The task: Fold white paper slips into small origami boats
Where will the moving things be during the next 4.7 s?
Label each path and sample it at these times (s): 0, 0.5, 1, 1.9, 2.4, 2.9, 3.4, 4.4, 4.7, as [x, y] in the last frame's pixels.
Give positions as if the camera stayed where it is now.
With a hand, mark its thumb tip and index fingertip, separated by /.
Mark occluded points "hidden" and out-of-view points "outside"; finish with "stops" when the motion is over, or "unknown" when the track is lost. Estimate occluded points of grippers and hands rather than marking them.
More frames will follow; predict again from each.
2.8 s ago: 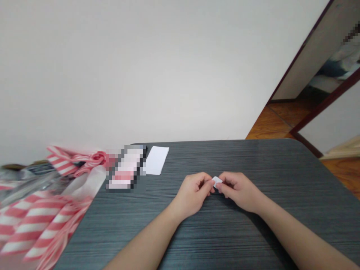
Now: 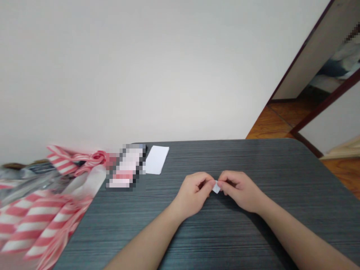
small white origami boat: [216, 187] [216, 187] [216, 184] [217, 180] [216, 177] [216, 175] [217, 174] [217, 180] [217, 179]
left hand: [215, 181]/[214, 192] [214, 180]/[213, 191] [212, 179]/[214, 187] [210, 176]/[213, 181] [208, 174]/[210, 178] [207, 171]/[207, 175] [213, 176]/[212, 173] [216, 181]/[215, 189] [217, 181]/[216, 189]
right hand: [218, 184]/[220, 191] [218, 183]/[222, 191] [219, 181]/[222, 189] [222, 176]/[222, 182] [223, 175]/[222, 180] [225, 175]/[223, 176] [225, 173]/[226, 176] [218, 182]/[220, 188] [218, 181]/[221, 187]

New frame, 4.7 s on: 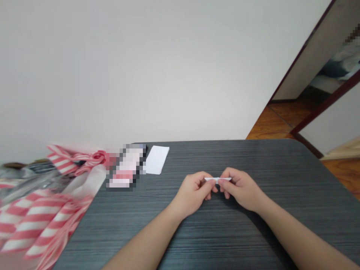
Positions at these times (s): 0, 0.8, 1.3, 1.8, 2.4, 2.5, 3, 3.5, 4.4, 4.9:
left hand: [217, 181]/[216, 189] [218, 184]/[216, 191] [216, 184]/[214, 191] [216, 182]/[214, 191] [216, 182]/[214, 191] [217, 182]/[215, 192] [212, 177]/[210, 188] [208, 174]/[207, 184] [213, 179]/[211, 186] [214, 183]/[213, 191]

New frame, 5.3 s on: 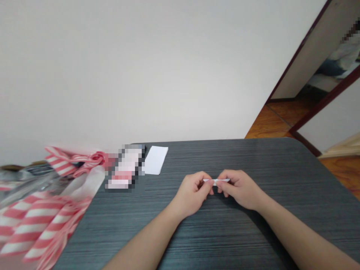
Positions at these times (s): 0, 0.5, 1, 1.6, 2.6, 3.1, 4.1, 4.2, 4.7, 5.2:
small white origami boat: [215, 181] [215, 179] [217, 178] [217, 176] [213, 171] [213, 173] [213, 173] [213, 172] [212, 172] [216, 176]
left hand: [213, 181]/[213, 191] [209, 176]/[209, 186] [210, 178]/[213, 178] [218, 184]/[220, 189] [213, 178]/[214, 179] [212, 178]/[215, 175] [210, 179]/[215, 175] [210, 178]/[215, 174] [209, 178]/[216, 174] [209, 178]/[218, 174]
right hand: [217, 183]/[219, 191] [220, 178]/[224, 188] [222, 174]/[228, 186] [216, 182]/[219, 184] [218, 181]/[212, 181] [218, 181]/[213, 180] [219, 181]/[214, 179] [219, 179]/[214, 179] [219, 182]/[212, 179] [221, 171]/[218, 172]

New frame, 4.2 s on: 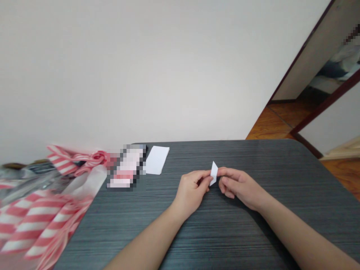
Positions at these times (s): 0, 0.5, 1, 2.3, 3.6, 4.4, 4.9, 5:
right hand: [220, 179]/[215, 179] [220, 182]/[213, 179] [222, 171]/[219, 173] [223, 174]/[218, 175] [222, 176]/[216, 173] [222, 175]/[217, 173] [223, 172]/[221, 173] [222, 174]/[220, 174]

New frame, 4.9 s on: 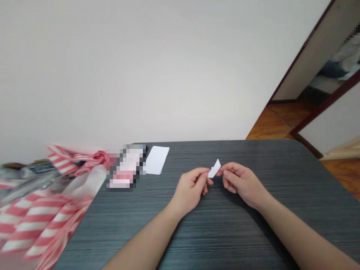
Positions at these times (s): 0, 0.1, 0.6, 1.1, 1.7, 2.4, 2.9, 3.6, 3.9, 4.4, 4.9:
small white origami boat: [214, 169] [214, 169] [217, 174] [215, 175] [215, 175] [214, 176] [214, 176] [214, 174] [218, 178] [213, 171] [254, 145]
left hand: [209, 174]/[213, 174] [209, 174]/[213, 177] [215, 182]/[215, 185] [213, 180]/[217, 178] [215, 183]/[219, 178] [213, 182]/[217, 179] [213, 182]/[217, 178] [213, 182]/[218, 175] [214, 183]/[220, 176] [204, 172]/[208, 171] [208, 173]/[209, 171]
right hand: [222, 172]/[220, 173] [221, 173]/[219, 174] [218, 177]/[215, 171] [216, 180]/[216, 177] [217, 180]/[212, 176] [218, 180]/[214, 176] [218, 180]/[213, 175] [219, 180]/[215, 173] [223, 174]/[223, 177] [223, 173]/[221, 175] [261, 150]/[259, 154]

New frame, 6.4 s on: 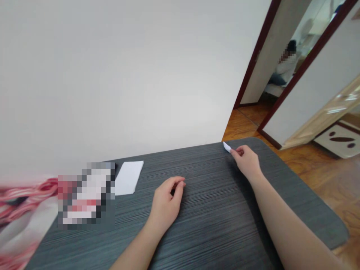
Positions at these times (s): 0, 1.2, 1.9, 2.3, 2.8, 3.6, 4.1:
white paper slip: [128, 178] [126, 176] [120, 170] [163, 172] [184, 178] [189, 184] [189, 188]
left hand: [182, 183]/[185, 181] [130, 182]/[131, 185] [111, 178]/[116, 174] [149, 173]/[153, 172] [175, 180]/[172, 182] [181, 184]/[181, 183] [177, 184]/[183, 183]
right hand: [233, 151]/[236, 154] [202, 179]/[203, 181] [202, 179]/[203, 181] [203, 177]/[203, 180] [200, 176]/[197, 175] [196, 183]/[194, 180] [199, 181]/[194, 184]

